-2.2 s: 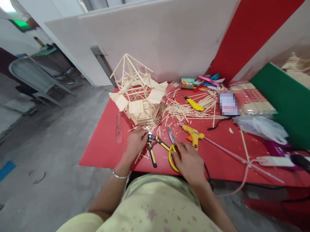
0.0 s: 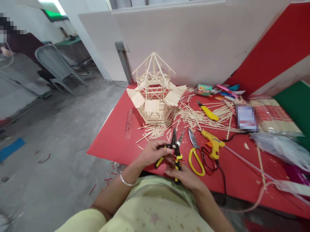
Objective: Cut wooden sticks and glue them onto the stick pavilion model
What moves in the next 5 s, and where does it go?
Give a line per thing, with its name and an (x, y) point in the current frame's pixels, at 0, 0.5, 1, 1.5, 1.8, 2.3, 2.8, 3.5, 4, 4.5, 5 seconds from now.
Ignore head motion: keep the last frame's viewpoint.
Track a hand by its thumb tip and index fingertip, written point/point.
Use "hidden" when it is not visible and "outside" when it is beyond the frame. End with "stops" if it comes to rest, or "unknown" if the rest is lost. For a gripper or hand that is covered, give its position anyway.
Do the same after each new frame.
yellow-handled scissors: (195, 148) (195, 148) (195, 148) (195, 148) (195, 148) (194, 145) (198, 146) (178, 149) (175, 152) (183, 150) (194, 152)
black and yellow cutting pliers: (173, 152) (193, 146) (193, 144) (187, 145) (172, 144) (166, 147) stops
short wooden stick: hidden hidden hidden hidden (152, 130) (162, 135) (164, 136) (163, 133) (142, 117) (144, 111) (144, 106)
left hand: (172, 149)/(172, 148) (154, 135)/(156, 137) (167, 132)/(165, 133) (164, 133)/(165, 135) (156, 132)/(155, 128) (163, 135)/(165, 135) (166, 135)/(166, 137) (163, 136)/(164, 135) (145, 117)/(144, 118) (145, 111)/(144, 114) (146, 108)/(142, 113)
right hand: (167, 171)/(163, 161) (180, 159)/(178, 146) (180, 158)/(180, 144) (179, 161)/(176, 152) (171, 152)/(179, 143) (200, 160)/(202, 151) (201, 156)/(203, 145) (177, 158)/(179, 146) (175, 157)/(178, 145) stops

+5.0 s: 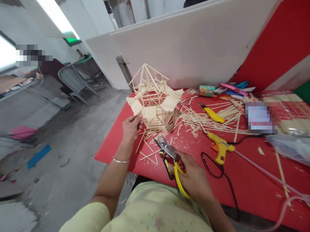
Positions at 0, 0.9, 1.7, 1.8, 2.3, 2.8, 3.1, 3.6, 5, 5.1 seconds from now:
yellow-handled scissors: (175, 160) (178, 166) (170, 168) (170, 169) (177, 171) (177, 171) (176, 170) (179, 162) (184, 147) (181, 147)
short wooden stick: (141, 113) (160, 137) (169, 148) (169, 149) (172, 147) (171, 146) (171, 147) (169, 143) (157, 138) (156, 138)
left hand: (143, 115)/(140, 120) (158, 141)/(158, 141) (169, 153)/(172, 150) (169, 153)/(172, 151) (169, 150)/(173, 146) (173, 150)/(175, 151) (172, 152)/(175, 148) (169, 149)/(170, 143) (158, 140)/(158, 139) (156, 137)/(156, 138)
right hand: (174, 165)/(175, 153) (171, 163)/(173, 149) (173, 169)/(177, 155) (174, 170)/(177, 156) (179, 169)/(181, 159) (177, 165)/(181, 154) (177, 165)/(179, 155) (180, 162)/(185, 153) (193, 152)/(200, 145) (192, 152)/(199, 144)

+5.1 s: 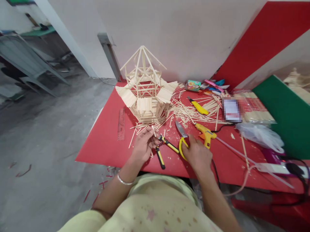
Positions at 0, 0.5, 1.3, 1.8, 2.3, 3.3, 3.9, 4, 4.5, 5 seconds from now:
yellow-handled scissors: (183, 138) (174, 149) (172, 148) (175, 148) (180, 141) (180, 141) (181, 139) (182, 134) (168, 123) (168, 123)
short wooden stick: (154, 131) (156, 133) (155, 130) (161, 131) (167, 125) (167, 125) (168, 126) (168, 126) (163, 127) (142, 110)
left hand: (155, 130)/(153, 131) (156, 132)/(152, 133) (160, 136)/(161, 135) (164, 134)/(165, 135) (170, 126)/(169, 129) (167, 125)/(167, 132) (167, 126)/(168, 128) (166, 126)/(166, 129) (161, 125)/(162, 130) (137, 114)/(138, 114)
right hand: (185, 142)/(190, 134) (170, 150)/(173, 140) (168, 152)/(171, 141) (170, 151)/(172, 141) (176, 144)/(177, 134) (175, 142)/(175, 135) (179, 139)/(182, 135) (182, 139)/(186, 132) (168, 128)/(164, 127) (145, 116)/(142, 112)

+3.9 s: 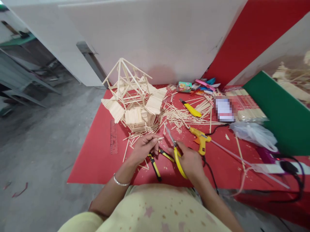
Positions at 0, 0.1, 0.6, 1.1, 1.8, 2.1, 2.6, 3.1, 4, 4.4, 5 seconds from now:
yellow-handled scissors: (175, 148) (176, 143) (158, 138) (158, 138) (158, 138) (158, 138) (158, 138) (158, 138) (171, 150) (167, 151) (168, 157)
short wooden stick: (160, 139) (160, 138) (154, 141) (129, 127) (122, 122) (124, 121) (121, 121) (147, 144) (157, 140) (158, 142) (160, 148)
left hand: (158, 139)/(160, 140) (157, 139)/(158, 141) (151, 140)/(153, 144) (125, 130)/(128, 128) (121, 124)/(125, 132) (120, 124)/(124, 133) (120, 126)/(124, 131) (143, 139)/(143, 142) (161, 141)/(160, 141) (161, 142)/(160, 144) (162, 146)/(159, 147)
right hand: (173, 148)/(177, 143) (176, 147)/(180, 139) (159, 142)/(155, 141) (133, 133)/(129, 130) (128, 129)/(123, 125) (128, 129)/(124, 122) (127, 131)/(122, 126) (158, 149)/(153, 142) (169, 154)/(171, 141) (166, 156)/(168, 143) (166, 160)/(166, 158)

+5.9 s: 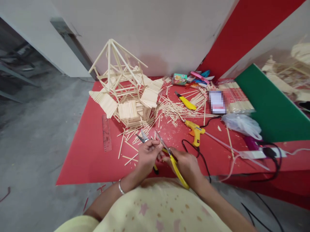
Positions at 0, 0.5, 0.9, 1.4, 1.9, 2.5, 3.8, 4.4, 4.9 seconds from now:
yellow-handled scissors: (171, 155) (172, 157) (173, 157) (172, 155) (172, 156) (170, 153) (168, 131) stops
short wooden stick: (161, 143) (163, 144) (164, 145) (162, 145) (161, 143) (159, 143) (124, 128) (115, 119) (116, 119)
left hand: (164, 144)/(160, 144) (167, 145)/(162, 146) (168, 147)/(164, 148) (164, 145)/(162, 147) (163, 144)/(161, 145) (161, 143)/(159, 146) (124, 127)/(125, 132) (112, 121)/(119, 126) (111, 123)/(120, 130)
right hand: (166, 156)/(169, 153) (167, 158)/(169, 154) (169, 156)/(170, 153) (167, 158)/(170, 149) (166, 157)/(169, 153) (164, 156)/(167, 149) (131, 137)/(126, 133) (120, 123)/(119, 122) (121, 124)/(119, 120)

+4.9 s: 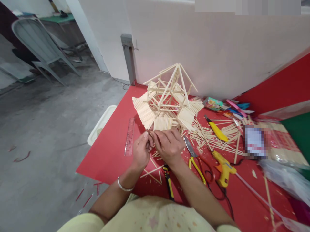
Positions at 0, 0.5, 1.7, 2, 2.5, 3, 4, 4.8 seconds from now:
yellow-handled scissors: (192, 157) (192, 157) (192, 157) (192, 157) (192, 157) (195, 158) (196, 180) (194, 177)
short wooden stick: (152, 130) (153, 128) (151, 128) (156, 143) (187, 163) (186, 163) (185, 160) (186, 163)
left hand: (147, 133)/(152, 142) (147, 133)/(153, 139) (145, 136)/(152, 134) (157, 145)/(156, 149) (188, 168)/(183, 161) (190, 169)/(186, 162) (188, 165)/(192, 167) (190, 165)/(185, 163)
right hand: (154, 136)/(155, 132) (154, 136)/(155, 128) (155, 139)/(152, 131) (162, 156)/(157, 151) (196, 176)/(193, 170) (203, 174)/(204, 159) (191, 184)/(193, 166) (191, 180)/(195, 165)

